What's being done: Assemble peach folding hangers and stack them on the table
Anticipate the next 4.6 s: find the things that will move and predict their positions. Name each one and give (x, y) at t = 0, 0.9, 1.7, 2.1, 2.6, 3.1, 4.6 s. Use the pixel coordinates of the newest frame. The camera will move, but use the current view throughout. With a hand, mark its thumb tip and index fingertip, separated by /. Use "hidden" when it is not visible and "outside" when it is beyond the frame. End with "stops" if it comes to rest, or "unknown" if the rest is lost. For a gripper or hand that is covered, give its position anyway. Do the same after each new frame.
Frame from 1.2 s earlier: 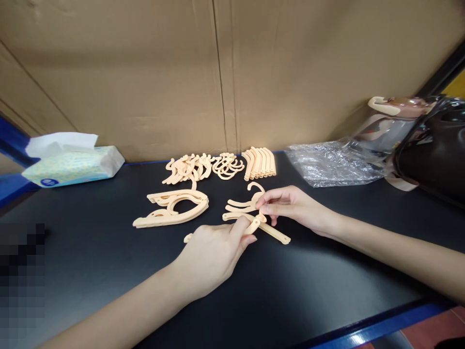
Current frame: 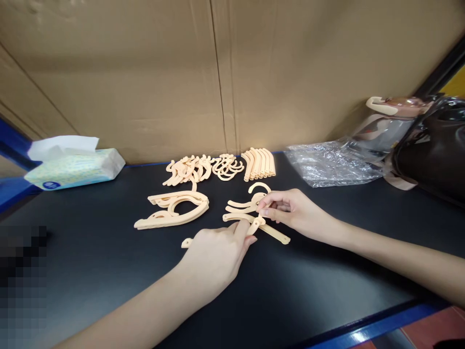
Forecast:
peach hanger hook: (267, 189) (267, 193) (248, 186) (233, 184) (235, 188) (232, 185) (239, 194)
peach hanger arm: (245, 232) (245, 232) (229, 242) (217, 239) (209, 248) (205, 250) (204, 257)
peach hanger arm: (265, 228) (265, 228) (265, 228) (246, 216) (249, 222) (254, 224) (257, 225)
left hand: (248, 237)/(243, 238) (247, 236)/(241, 242) (247, 219)/(243, 231) (237, 209)/(235, 208) (236, 210)/(241, 205) (234, 211)/(235, 208) (243, 217)/(243, 224)
right hand: (260, 212)/(260, 217) (258, 215)/(257, 222) (260, 222)/(247, 204) (262, 223)/(250, 226) (271, 217)/(252, 223) (268, 218)/(251, 223) (259, 229)/(257, 219)

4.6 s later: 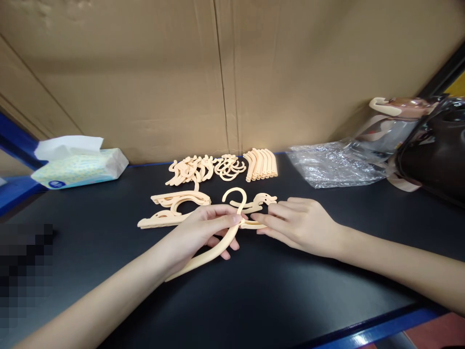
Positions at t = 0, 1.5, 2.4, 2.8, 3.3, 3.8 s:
peach hanger hook: (242, 194) (247, 194) (250, 193) (251, 194) (251, 195) (252, 198)
peach hanger arm: (207, 256) (214, 257) (217, 253) stops
peach hanger arm: (259, 225) (259, 234) stops
left hand: (246, 217)/(246, 225) (253, 227)/(252, 229) (250, 223)/(255, 224) (251, 225)/(256, 226) (252, 225)/(255, 229) (253, 225)/(254, 242)
right hand: (262, 229)/(259, 219) (263, 242)/(259, 226) (262, 240)/(265, 232) stops

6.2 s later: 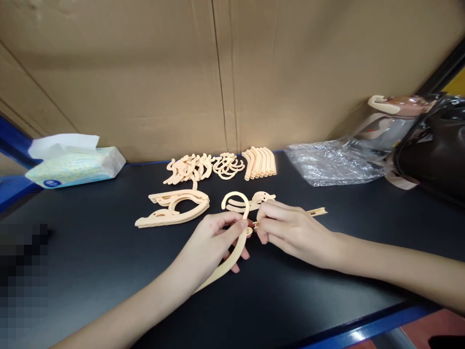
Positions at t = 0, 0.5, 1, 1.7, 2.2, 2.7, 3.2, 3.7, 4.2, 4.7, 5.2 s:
peach hanger hook: (244, 199) (237, 196) (234, 194) (253, 199) (236, 195) (242, 198) (246, 202) (244, 200) (248, 202) (248, 200) (248, 194)
peach hanger arm: (222, 269) (231, 231) (226, 228) (204, 248) (224, 243) (209, 259) (210, 260) (209, 262) (210, 261) (212, 262) (213, 258)
peach hanger arm: (291, 217) (287, 225) (267, 235) (265, 236) (263, 232) (263, 227) (262, 228) (262, 227) (261, 230) (259, 232) (259, 235)
left hand: (254, 221)/(254, 235) (256, 227)/(249, 237) (250, 228)/(244, 238) (249, 238)/(241, 249) (244, 219)/(243, 227) (244, 218)/(254, 223) (248, 221)/(257, 230) (248, 220)/(242, 233) (248, 222)/(249, 233) (252, 225)/(247, 234) (250, 225)/(241, 235)
right hand: (264, 231)/(266, 243) (264, 244)/(273, 257) (258, 251)/(265, 238) (256, 249)/(264, 239) (257, 244)/(263, 238) (257, 238)/(254, 231) (257, 234)/(250, 224) (257, 232)/(256, 226) (256, 232)/(256, 226) (257, 234)/(255, 226) (258, 243)/(253, 228)

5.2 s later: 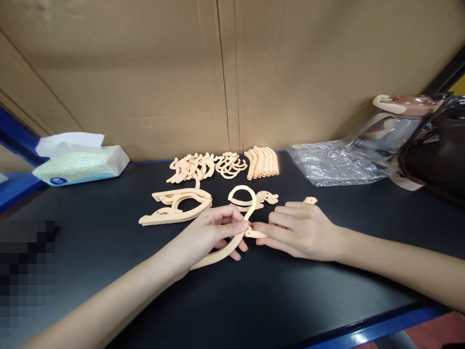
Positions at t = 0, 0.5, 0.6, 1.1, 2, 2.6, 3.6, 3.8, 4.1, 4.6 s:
peach hanger hook: (251, 193) (252, 193) (252, 193) (254, 194) (255, 196) (252, 197) (252, 199) (254, 196) (257, 207) (261, 217)
peach hanger arm: (217, 256) (220, 253) (220, 253) (222, 253) (226, 252) (228, 252) (244, 252) (247, 253) (259, 248) (259, 239)
peach hanger arm: (262, 234) (262, 233) (262, 233) (263, 233) (269, 227) (257, 198) (257, 195) (261, 190) (259, 199) (258, 208)
left hand: (253, 223)/(244, 234) (254, 221)/(260, 223) (255, 220)/(261, 224) (255, 220)/(262, 225) (259, 223)/(259, 238) (258, 226)/(257, 241) (268, 262)/(262, 251) (263, 263)/(264, 253) (256, 259)/(265, 248) (251, 248)/(254, 244)
right hand: (261, 241)/(256, 227) (260, 241)/(261, 229) (260, 241)/(263, 230) (261, 241)/(261, 229) (261, 238)/(265, 227) (262, 231)/(258, 214) (264, 223)/(259, 215) (269, 209)/(265, 209) (278, 209)/(266, 206) (272, 211)/(260, 210)

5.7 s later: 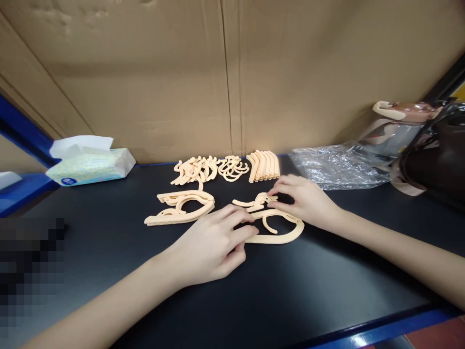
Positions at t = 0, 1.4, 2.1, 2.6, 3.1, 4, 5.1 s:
peach hanger hook: (265, 220) (277, 210) (274, 204) (272, 201) (273, 199) (268, 199) (267, 202)
peach hanger arm: (267, 239) (267, 232) (270, 237) (262, 231) (264, 225) (260, 226) (261, 229)
peach hanger arm: (273, 212) (278, 205) (276, 205) (279, 189) (281, 190) (275, 191) (274, 192)
peach hanger end clip: (251, 208) (254, 220) (243, 216) (242, 221) (241, 222) (242, 226) (246, 230)
left hand: (242, 242)/(258, 238) (261, 236)/(261, 225) (245, 220)/(237, 233) (244, 226)/(235, 232) (241, 227)/(235, 236) (239, 231)/(235, 239) (251, 236)/(233, 236)
right hand: (270, 202)/(270, 199) (270, 232)/(267, 228) (268, 240)/(272, 237) (265, 233)/(261, 227) (266, 231)/(264, 230) (262, 231)/(257, 226) (264, 233)/(260, 230)

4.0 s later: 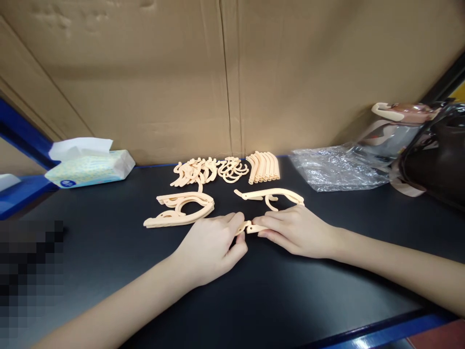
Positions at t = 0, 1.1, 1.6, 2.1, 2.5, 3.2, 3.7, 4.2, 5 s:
peach hanger hook: (267, 201) (267, 203) (266, 203) (265, 202) (262, 202) hidden hidden hidden (276, 189)
peach hanger arm: (260, 228) (261, 230) (261, 231) (261, 231) (267, 226) (272, 228) (271, 229) (269, 231) (273, 230)
peach hanger arm: (275, 192) (274, 194) (273, 194) (272, 193) (269, 195) (274, 197) (275, 197) (273, 197) (283, 182)
peach hanger end clip: (242, 228) (245, 232) (244, 234) (243, 237) hidden hidden hidden (246, 239) (237, 234)
left hand: (239, 233)/(235, 241) (250, 237)/(232, 238) (248, 236)/(234, 240) (246, 239)/(237, 241) (248, 237)/(235, 239) (248, 236)/(238, 241) (244, 235)/(238, 244) (249, 242)/(237, 247) (247, 236)/(234, 243)
right hand: (262, 233)/(257, 227) (264, 235)/(260, 231) (264, 237)/(260, 233) (263, 236)/(258, 231) (263, 234)/(253, 232) (257, 236)/(262, 235) (257, 238)/(262, 237) stops

